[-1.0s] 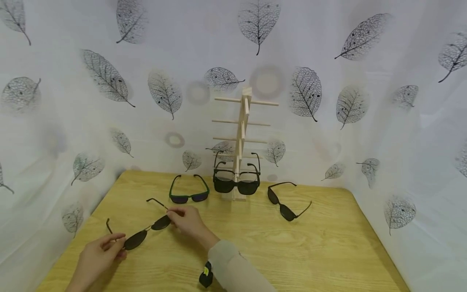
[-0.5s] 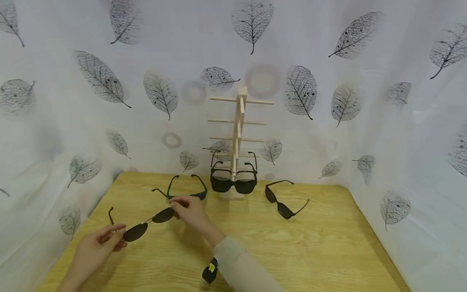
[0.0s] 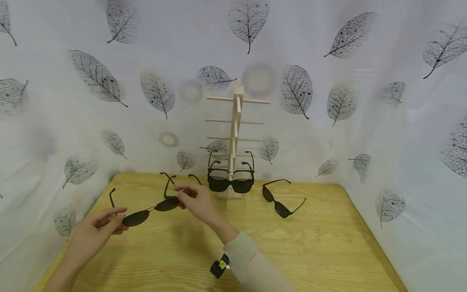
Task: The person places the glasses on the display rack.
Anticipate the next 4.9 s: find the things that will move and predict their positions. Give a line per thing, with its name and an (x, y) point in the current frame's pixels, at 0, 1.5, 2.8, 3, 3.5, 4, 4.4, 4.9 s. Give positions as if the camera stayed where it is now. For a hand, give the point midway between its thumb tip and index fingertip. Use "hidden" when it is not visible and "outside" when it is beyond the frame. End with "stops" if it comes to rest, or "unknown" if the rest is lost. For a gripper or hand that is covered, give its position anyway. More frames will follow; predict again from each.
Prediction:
metal-framed aviator sunglasses: (151, 209) (197, 176) (233, 164) (235, 163) (236, 158) (235, 155) stops
left hand: (124, 213) (170, 168) (209, 153) (211, 152) (214, 148) (214, 144) stops
right hand: (174, 192) (222, 167) (260, 158) (262, 158) (261, 154) (258, 151) stops

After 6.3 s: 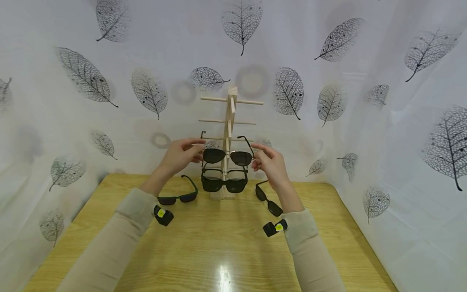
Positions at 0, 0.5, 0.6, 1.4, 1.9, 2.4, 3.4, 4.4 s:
left hand: (204, 143) (191, 158) (194, 165) (233, 204) (249, 208) (257, 198) (258, 186) (260, 191)
right hand: (253, 148) (262, 156) (265, 159) (279, 184) (283, 195) (288, 203) (286, 208) (288, 208)

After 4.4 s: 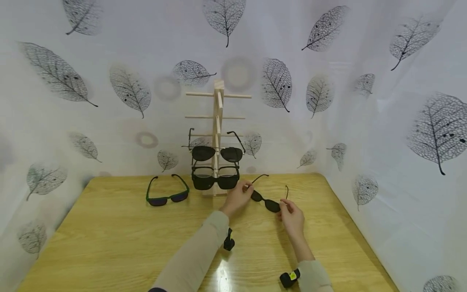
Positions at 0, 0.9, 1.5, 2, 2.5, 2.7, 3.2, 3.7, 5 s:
black plastic-framed sunglasses: (264, 200) (272, 202) (285, 195) (287, 184) (283, 176) (280, 172) (269, 165) (261, 161) (224, 148)
left hand: (252, 186) (260, 189) (271, 183) (270, 171) (266, 163) (262, 159) (249, 152) (238, 151) (200, 136)
right hand: (281, 201) (290, 199) (303, 189) (307, 176) (304, 168) (302, 163) (291, 154) (284, 148) (247, 135)

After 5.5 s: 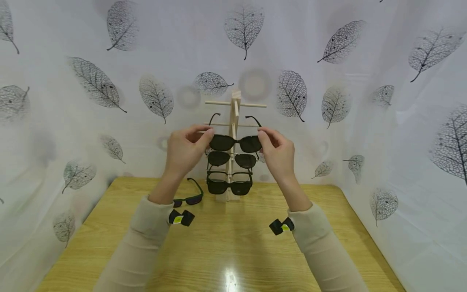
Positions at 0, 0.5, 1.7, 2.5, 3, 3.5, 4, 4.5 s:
left hand: (213, 130) (212, 126) (211, 124) (211, 124) (204, 130) (193, 149) (177, 169) (167, 186)
right hand: (258, 131) (255, 128) (254, 126) (254, 125) (264, 133) (258, 157) (235, 181) (208, 193)

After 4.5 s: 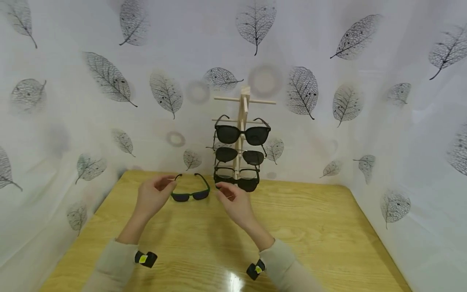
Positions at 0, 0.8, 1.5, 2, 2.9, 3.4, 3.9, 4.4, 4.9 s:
green-framed sunglasses: (190, 195) (190, 195) (190, 195) (191, 195) (187, 199) (180, 200) (171, 194) (172, 184) (172, 170)
left hand: (175, 180) (167, 193) (171, 193) (174, 192) (172, 195) (164, 195) (155, 189) (153, 178) (149, 162)
right hand: (215, 189) (199, 194) (201, 192) (202, 191) (200, 192) (194, 190) (189, 183) (192, 172) (194, 159)

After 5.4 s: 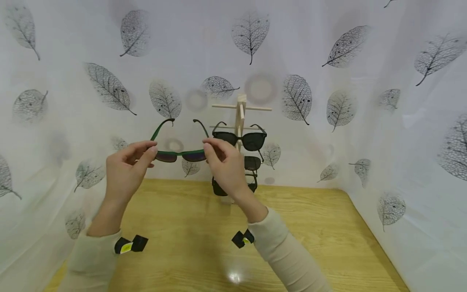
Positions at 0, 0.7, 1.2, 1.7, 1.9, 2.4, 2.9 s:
green-framed sunglasses: (180, 154) (209, 124) (230, 116) (240, 115) stops
left hand: (155, 147) (184, 112) (208, 104) (218, 104) (221, 104) stops
right hand: (203, 144) (236, 113) (257, 106) (264, 105) (266, 105) (266, 108) (265, 109)

